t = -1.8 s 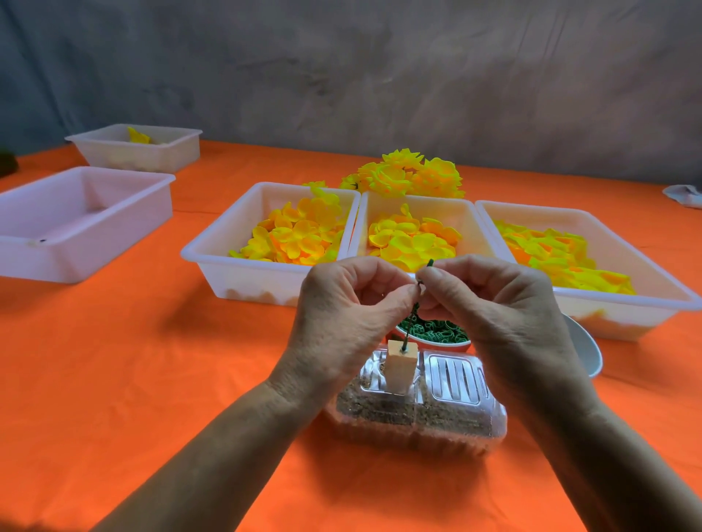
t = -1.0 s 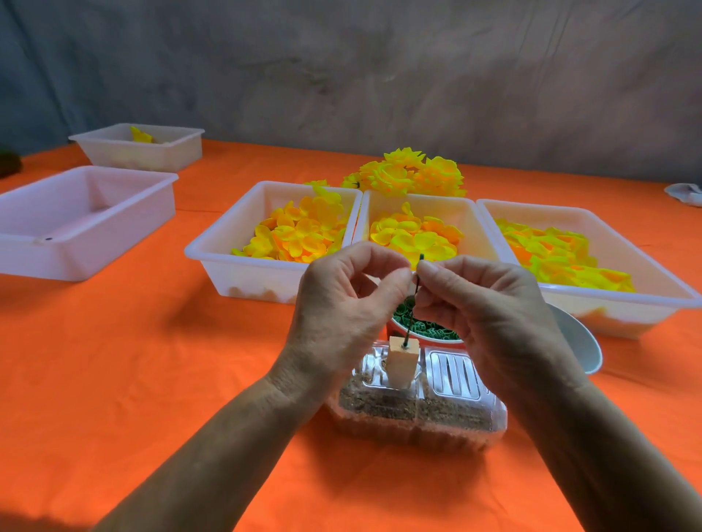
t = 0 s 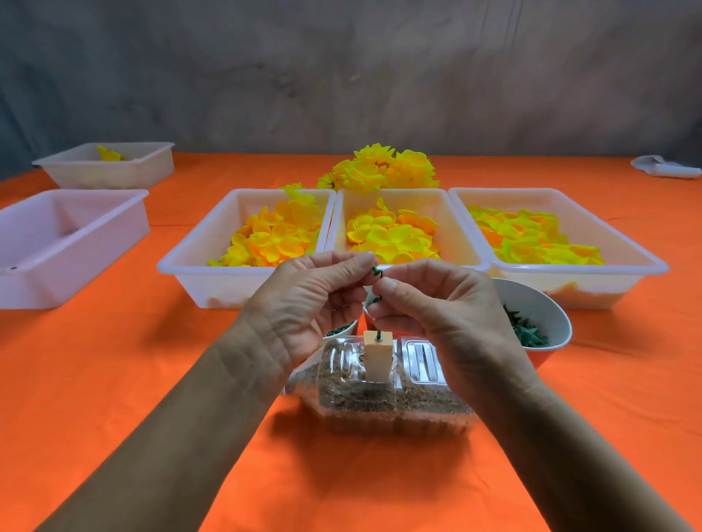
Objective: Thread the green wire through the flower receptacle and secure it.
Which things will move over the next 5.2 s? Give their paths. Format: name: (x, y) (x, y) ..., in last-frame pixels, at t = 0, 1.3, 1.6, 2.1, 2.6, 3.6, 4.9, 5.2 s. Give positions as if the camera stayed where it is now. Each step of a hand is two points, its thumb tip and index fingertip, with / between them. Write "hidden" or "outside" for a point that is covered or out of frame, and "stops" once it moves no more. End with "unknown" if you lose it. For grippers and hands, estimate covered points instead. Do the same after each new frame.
small green plastic stem tube: (376, 272) (381, 264) (382, 268) (381, 267) (381, 268) (383, 248) (343, 251) (341, 252)
left hand: (376, 263)/(380, 270) (381, 255)/(391, 254) (389, 259)/(394, 248) (389, 257)/(390, 246) (386, 257)/(381, 252) (386, 255)/(393, 242) (348, 256)/(356, 258) (345, 257)/(355, 258)
right hand: (374, 285)/(376, 280) (374, 282)/(376, 281) (375, 282)/(376, 283) (374, 281)/(372, 283) (373, 280)/(374, 282) (378, 279)/(375, 283) (361, 281)/(362, 276) (362, 279)/(360, 274)

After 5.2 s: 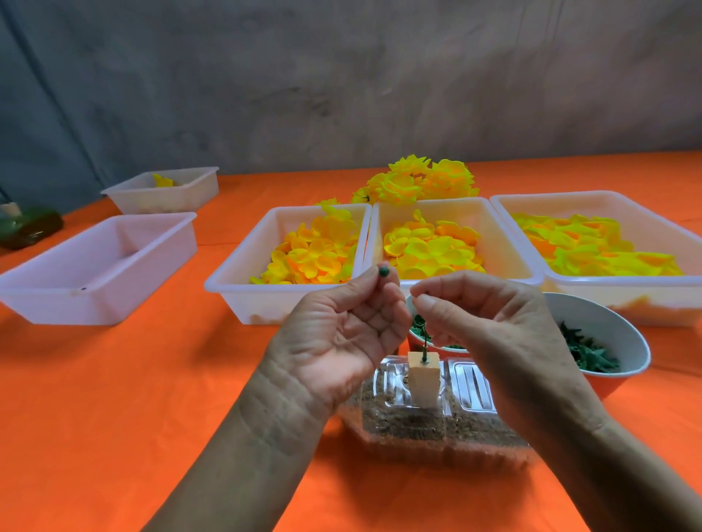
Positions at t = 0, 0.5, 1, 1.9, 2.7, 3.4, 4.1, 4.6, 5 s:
small green plastic stem tube: (384, 271) (353, 293) hidden hidden hidden hidden hidden hidden hidden
small green plastic stem tube: hidden hidden hidden hidden (374, 281) (412, 262) (464, 260) (463, 273) (446, 275)
left hand: (388, 276)/(399, 278) (350, 284)/(350, 289) (341, 301)/(354, 298) (367, 304)/(368, 306) (369, 286)/(371, 283) (396, 262)/(406, 260) (415, 303)/(427, 293) (430, 302)/(430, 301) (433, 299)/(430, 301)
right hand: (406, 299)/(405, 295) (422, 313)/(403, 301) (422, 314)/(411, 309) (418, 315)/(419, 315) (405, 285)/(403, 278) (417, 261)/(409, 259) (466, 262)/(459, 260) (464, 276)/(461, 271) (445, 276)/(441, 275)

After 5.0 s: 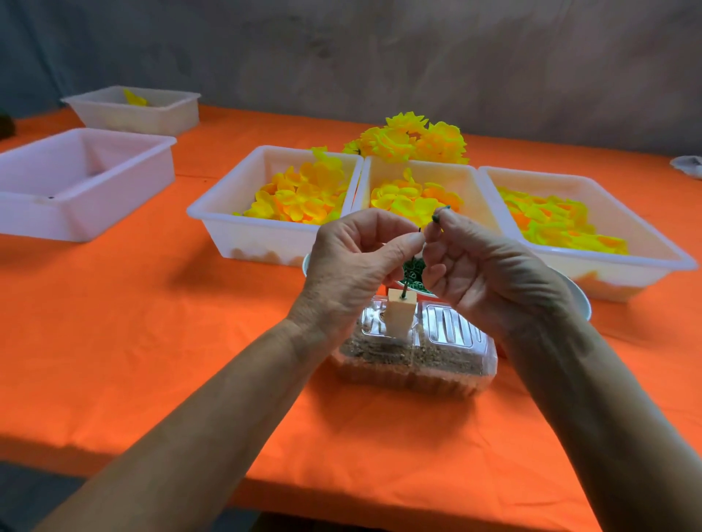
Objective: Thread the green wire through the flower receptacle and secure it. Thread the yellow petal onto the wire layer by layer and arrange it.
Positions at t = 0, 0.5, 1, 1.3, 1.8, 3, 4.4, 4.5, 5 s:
small green plastic stem tube: (438, 216) (428, 219) (424, 215) (417, 231) (408, 279) (405, 286) stops
yellow fabric petal layer: hidden hidden hidden hidden hidden hidden (412, 182) (416, 190) (420, 213)
left hand: (421, 238)/(419, 237) (421, 235)/(418, 238) (423, 235)/(417, 241) (419, 248)/(415, 249) (391, 268)/(403, 265) (330, 221)/(335, 206) (402, 196)/(399, 173) (404, 199)/(405, 182) (410, 213)/(406, 205)
right hand: (437, 216)/(433, 216) (428, 229)/(424, 229) (421, 224)/(415, 227) (407, 238)/(409, 243) (402, 282)/(401, 282) (407, 289)/(402, 274) (425, 186)/(421, 165) (426, 199)/(417, 178) (423, 219)/(410, 215)

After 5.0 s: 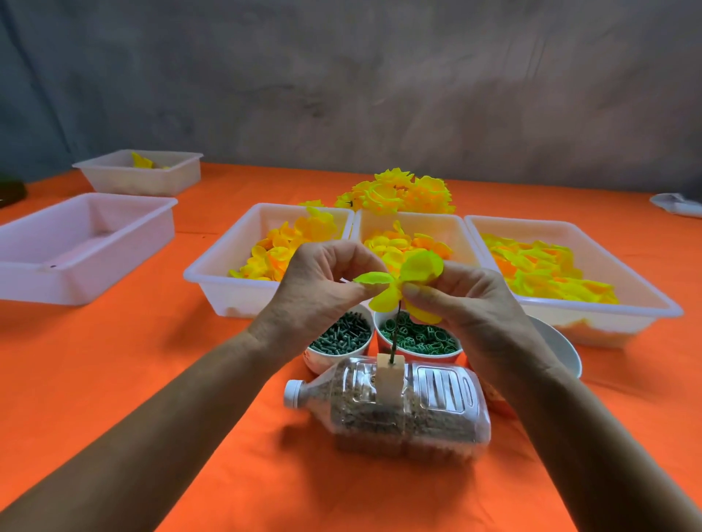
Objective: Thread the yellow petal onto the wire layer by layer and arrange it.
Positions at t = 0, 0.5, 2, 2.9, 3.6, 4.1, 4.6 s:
yellow fabric petal layer: (401, 283) (399, 286) (396, 319) (403, 316) (397, 326) (397, 349) (398, 356)
left hand: (393, 283)/(388, 277) (388, 284)/(384, 276) (377, 307)/(376, 304) (382, 298)/(383, 295) (378, 315)/(379, 313) (372, 331)/(378, 327) (379, 329)/(378, 339)
right hand: (404, 291)/(393, 284) (406, 299)/(387, 293) (422, 292)/(404, 303) (413, 308)/(412, 303) (411, 316)/(407, 321) (418, 332)/(407, 339) (415, 331)/(402, 340)

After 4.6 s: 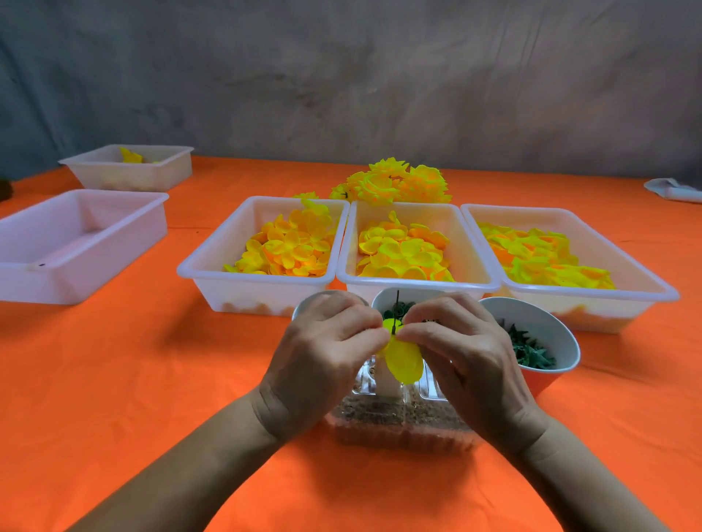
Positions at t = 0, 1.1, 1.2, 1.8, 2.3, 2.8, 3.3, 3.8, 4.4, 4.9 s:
small green plastic ring: hidden hidden hidden hidden hidden hidden hidden hidden (406, 296) (424, 288)
left hand: (377, 319)/(376, 329) (411, 333)/(394, 328) (394, 326)/(394, 327) (393, 339)/(395, 326) (390, 337)/(392, 334) (400, 339)/(394, 332) (399, 342)/(390, 336) (399, 341)/(393, 337) (400, 341)/(392, 335) (400, 337)/(395, 331)
right hand: (414, 320)/(401, 329) (413, 311)/(407, 315) (406, 316)/(406, 312) (397, 341)/(394, 325) (394, 346)/(396, 336) (421, 297)/(422, 289) (416, 311)/(407, 306) (401, 316)/(393, 317) (404, 295)/(402, 295) (429, 301)/(419, 286)

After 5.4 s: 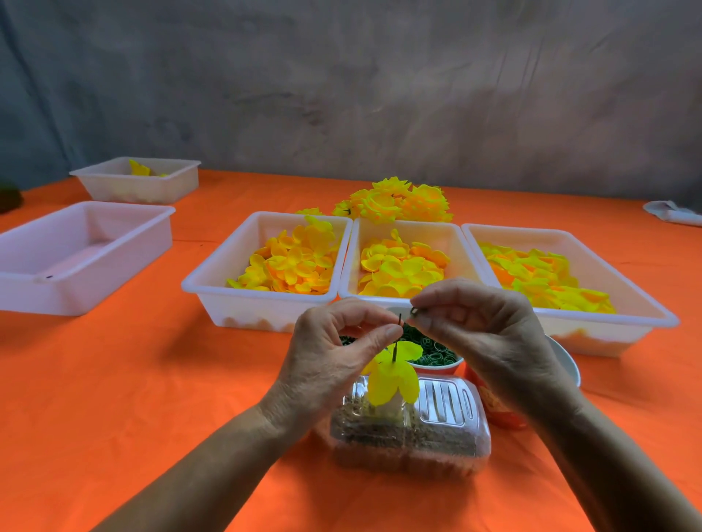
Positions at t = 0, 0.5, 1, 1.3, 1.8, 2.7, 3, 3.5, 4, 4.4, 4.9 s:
small green plastic ring: (416, 310) (405, 307) (397, 312) (400, 314) (398, 316) (397, 318) (397, 316) (397, 317) (396, 324) (395, 328) (393, 348)
left hand: (402, 330)/(408, 327) (405, 328)/(404, 328) (407, 329)/(406, 328) (408, 330)/(407, 322) (408, 330)/(409, 317) (411, 329)/(409, 318) (400, 315)/(405, 315) (392, 319)/(397, 318) (393, 326)/(389, 319) (391, 331)/(389, 327) (389, 343)/(388, 357)
right hand: (416, 325)/(410, 309) (402, 322)/(392, 300) (391, 326)/(392, 306) (397, 328)/(398, 310) (390, 331)/(394, 314) (404, 336)/(400, 314) (402, 335)/(398, 314) (404, 330)/(398, 309) (406, 338)/(395, 317) (403, 341)/(394, 325) (389, 355)/(387, 347)

